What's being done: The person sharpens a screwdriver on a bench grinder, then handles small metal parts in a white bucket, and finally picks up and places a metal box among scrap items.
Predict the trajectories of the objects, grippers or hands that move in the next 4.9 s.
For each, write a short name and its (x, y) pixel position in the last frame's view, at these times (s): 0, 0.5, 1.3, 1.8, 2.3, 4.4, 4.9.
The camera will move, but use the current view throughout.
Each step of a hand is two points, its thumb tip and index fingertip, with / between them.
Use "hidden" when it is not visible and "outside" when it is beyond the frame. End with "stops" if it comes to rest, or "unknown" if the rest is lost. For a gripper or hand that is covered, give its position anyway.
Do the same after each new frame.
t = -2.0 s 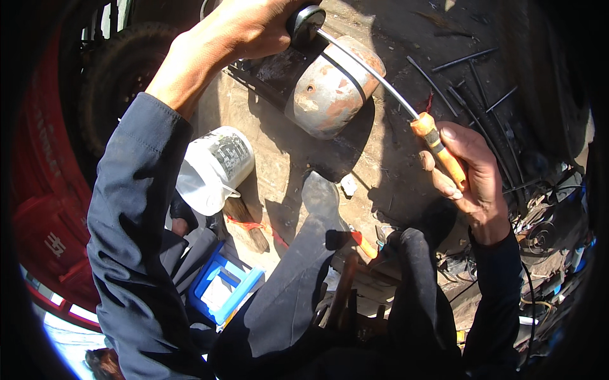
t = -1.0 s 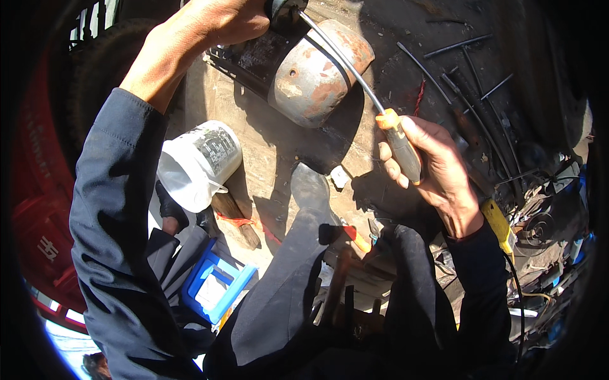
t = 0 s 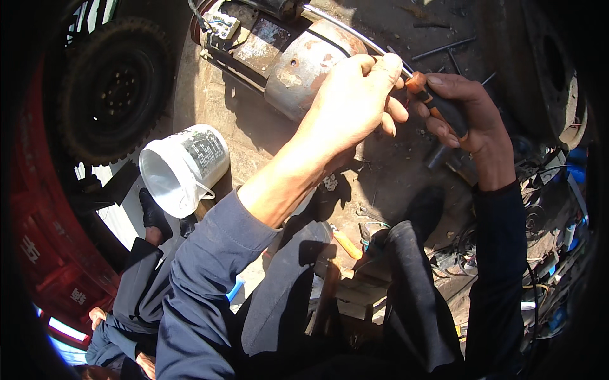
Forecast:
long screwdriver with orange and black handle: (403, 68) (409, 65) (388, 19) (388, 7) (386, 6) (388, 1) (384, 13)
left hand: (393, 59)/(397, 71) (383, 34)/(395, 40) outside outside outside outside outside
right hand: (436, 77)/(416, 86) (454, 126)/(471, 95) (460, 40)/(444, 43) (463, 23)/(446, 23) (457, 14)/(446, 23) outside/(450, 12) (445, 21)/(434, 30)

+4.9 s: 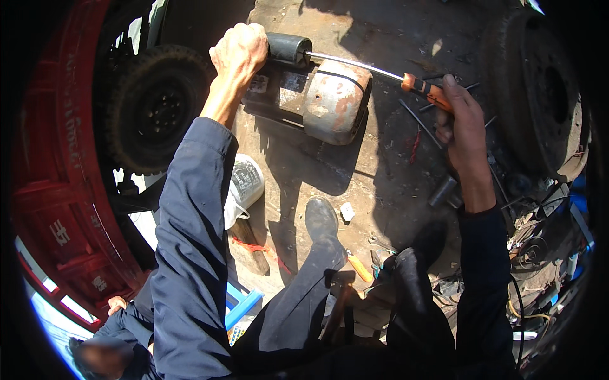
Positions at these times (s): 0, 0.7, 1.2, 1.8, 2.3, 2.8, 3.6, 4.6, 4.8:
long screwdriver with orange and black handle: (392, 76) (391, 74) (392, 72) (393, 73) (399, 73) (404, 67) (440, 76) (465, 128) (465, 128)
left hand: (252, 35)/(247, 38) (252, 37)/(248, 40) (251, 38)/(247, 40) (262, 37)/(257, 41) (277, 36)/(267, 33) (281, 33)/(269, 31) (259, 26)/(240, 29) (255, 104)/(272, 92) (264, 104)/(279, 89)
right hand: (442, 81)/(435, 88) (445, 78)/(440, 84) (441, 75)/(437, 83) (446, 81)/(442, 72) (445, 86)/(436, 86) (450, 83)/(444, 71) (478, 99)/(474, 100) (326, 90)/(350, 57) (324, 92)/(339, 64)

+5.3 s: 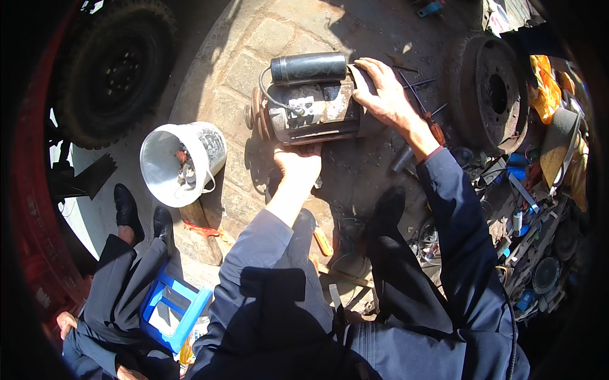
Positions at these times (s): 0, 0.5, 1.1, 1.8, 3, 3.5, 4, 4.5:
left hand: (281, 135)/(291, 121) (286, 143)/(285, 141) (300, 109)/(299, 110) (299, 100)/(294, 94) (275, 94)/(266, 94) (265, 109)/(257, 101) (261, 113)/(254, 107) (271, 118)/(262, 109)
right hand: (356, 92)/(359, 62) (324, 133)/(325, 104) (325, 126)/(320, 106) (312, 107)/(318, 102) (302, 108)/(315, 105) (309, 108)/(315, 105) (299, 120)/(306, 107) (313, 119)/(324, 96)

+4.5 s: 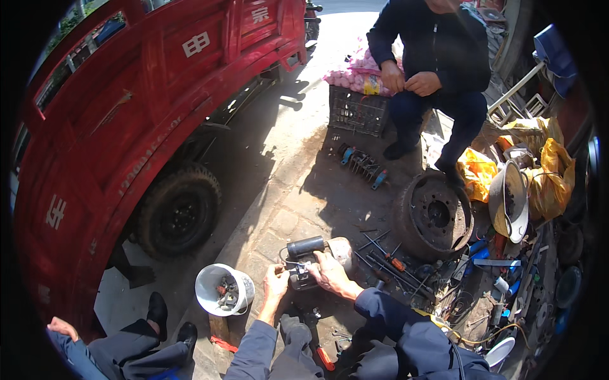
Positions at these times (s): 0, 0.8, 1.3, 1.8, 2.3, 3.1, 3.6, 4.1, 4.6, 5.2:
left hand: (287, 271)/(282, 266) (345, 321)/(347, 314) (358, 337)/(355, 327) (340, 323)/(354, 322) (346, 346)/(360, 344) (355, 328)/(356, 319) (336, 303)/(342, 288) (380, 360)/(378, 344) (348, 343)/(352, 327) (362, 267)/(352, 252)
right hand: (310, 268)/(315, 256) (349, 324)/(328, 315) (359, 310)/(333, 318) (346, 343)/(334, 329) (332, 333)/(319, 340) (352, 342)/(349, 347) (356, 334)/(356, 337) (351, 341)/(352, 337) (334, 309)/(333, 312) (435, 287)/(421, 276)

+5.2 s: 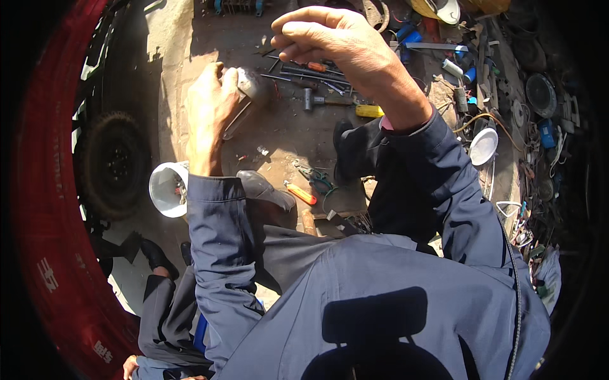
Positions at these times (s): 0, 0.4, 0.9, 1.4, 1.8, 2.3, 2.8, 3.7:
left hand: (232, 68)/(222, 63) (267, 71)/(263, 60) (275, 71)/(270, 65) (231, 92)/(233, 86) (225, 99)/(225, 93) (233, 103)/(231, 97) (228, 110)/(228, 107) (226, 110)/(228, 106)
right hand: (289, 26)/(278, 30) (482, 130)/(483, 131) (448, 187)/(448, 198) (445, 140)/(441, 141) (460, 178)/(456, 179) (463, 181)/(460, 184) (465, 171)/(465, 176) (462, 180)/(465, 182)

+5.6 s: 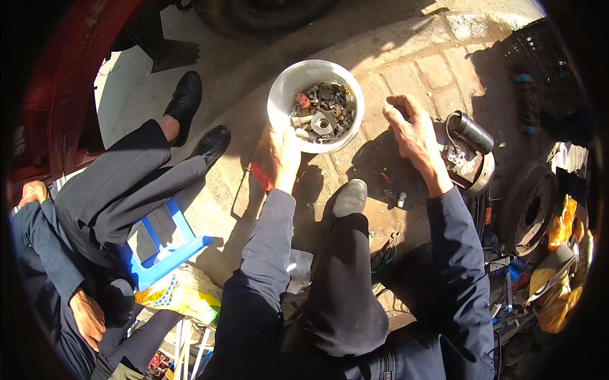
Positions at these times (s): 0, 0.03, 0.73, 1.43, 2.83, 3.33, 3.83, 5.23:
white plastic bucket of small metal parts: (315, 106) (316, 106) (332, 133) (330, 133) (326, 128) (318, 116) stops
left hand: (288, 127)/(288, 122) (289, 128)/(287, 122) (310, 164)/(298, 152) (306, 160)/(277, 144) (327, 134)/(327, 109) (313, 122)/(321, 106) (326, 142)/(338, 127) (320, 117)/(327, 108)
right hand: (386, 108)/(391, 103) (378, 108)/(385, 102) (375, 143)/(371, 130) (374, 147)/(371, 133) (371, 138)/(369, 125) (357, 125)/(361, 120) (364, 134)/(363, 124) (363, 129)/(363, 123)

